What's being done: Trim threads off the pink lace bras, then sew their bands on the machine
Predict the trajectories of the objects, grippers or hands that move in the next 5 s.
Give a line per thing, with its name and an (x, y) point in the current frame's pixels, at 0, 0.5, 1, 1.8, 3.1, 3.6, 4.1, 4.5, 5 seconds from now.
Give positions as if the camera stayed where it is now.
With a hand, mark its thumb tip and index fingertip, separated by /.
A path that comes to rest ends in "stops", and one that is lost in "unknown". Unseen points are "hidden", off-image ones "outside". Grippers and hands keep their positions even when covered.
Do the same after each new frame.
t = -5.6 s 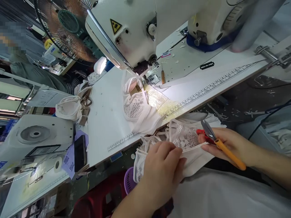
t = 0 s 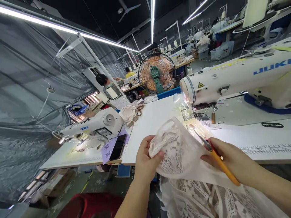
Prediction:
red and orange handled scissors: hidden (225, 162) (248, 189) (241, 165) (227, 150) (232, 162) (238, 175) (235, 176) hidden
pale pink lace bra: (180, 153) (197, 173) (215, 204) (231, 198) (242, 202) (230, 195) (214, 199) (213, 199) (223, 199)
left hand: (163, 152)/(155, 137) (165, 157)/(159, 146) (199, 183)/(194, 191) (218, 169)/(216, 169) (220, 164)/(208, 161) (212, 156)/(203, 157) (208, 155)/(201, 157) (207, 154)/(199, 157) (209, 155)/(200, 152)

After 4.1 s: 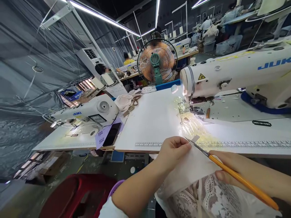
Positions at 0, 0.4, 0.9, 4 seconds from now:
pale pink lace bra: (196, 185) (195, 184) (204, 185) (218, 199)
left hand: (197, 146)/(189, 147) (195, 145)/(188, 148) (198, 147)/(190, 144) (226, 163)/(222, 138)
right hand: (210, 174)/(215, 173) (203, 170)/(214, 173) unknown

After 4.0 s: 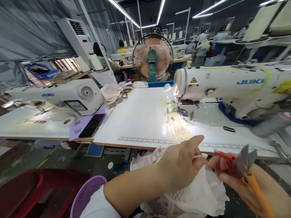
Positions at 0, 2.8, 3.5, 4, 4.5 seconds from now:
pale pink lace bra: (193, 191) (162, 152) (154, 133) (152, 126) (154, 125)
left hand: (203, 159)/(203, 137) (141, 130)/(137, 138) unknown

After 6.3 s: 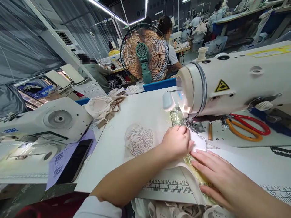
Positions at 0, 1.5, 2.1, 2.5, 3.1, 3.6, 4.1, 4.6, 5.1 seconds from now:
pale pink lace bra: (157, 143) (156, 136) (159, 129) (158, 128) (148, 150) (157, 173) (162, 170) (161, 165) (163, 162)
left hand: (194, 142)/(187, 136) (185, 149)/(188, 145) (182, 138)/(185, 136) (178, 133)/(181, 130) (139, 157)/(142, 146) (132, 141)/(135, 137) (181, 124)/(180, 125) (187, 144)/(187, 138) (188, 144)/(188, 136)
right hand: (200, 181)/(190, 164) (211, 171)/(202, 168) (210, 169)/(205, 171) (197, 157)/(196, 148) (203, 162)/(194, 160) (206, 148)/(207, 153) (184, 158)/(185, 151) (182, 155)/(178, 144) (199, 169)/(191, 154)

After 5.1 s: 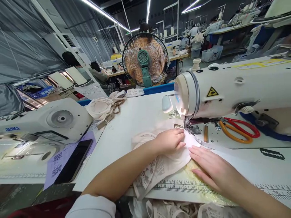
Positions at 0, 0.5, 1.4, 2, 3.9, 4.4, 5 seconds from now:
pale pink lace bra: (161, 161) (162, 157) (159, 138) (154, 134) (149, 127) stops
left hand: (185, 145)/(185, 138) (184, 144)/(184, 137) (188, 157)/(189, 148) (183, 142)/(184, 143) outside outside (131, 204)/(148, 174)
right hand: (195, 169)/(188, 155) (197, 165)/(192, 156) (195, 163)/(189, 149) (196, 162)/(190, 150) unknown

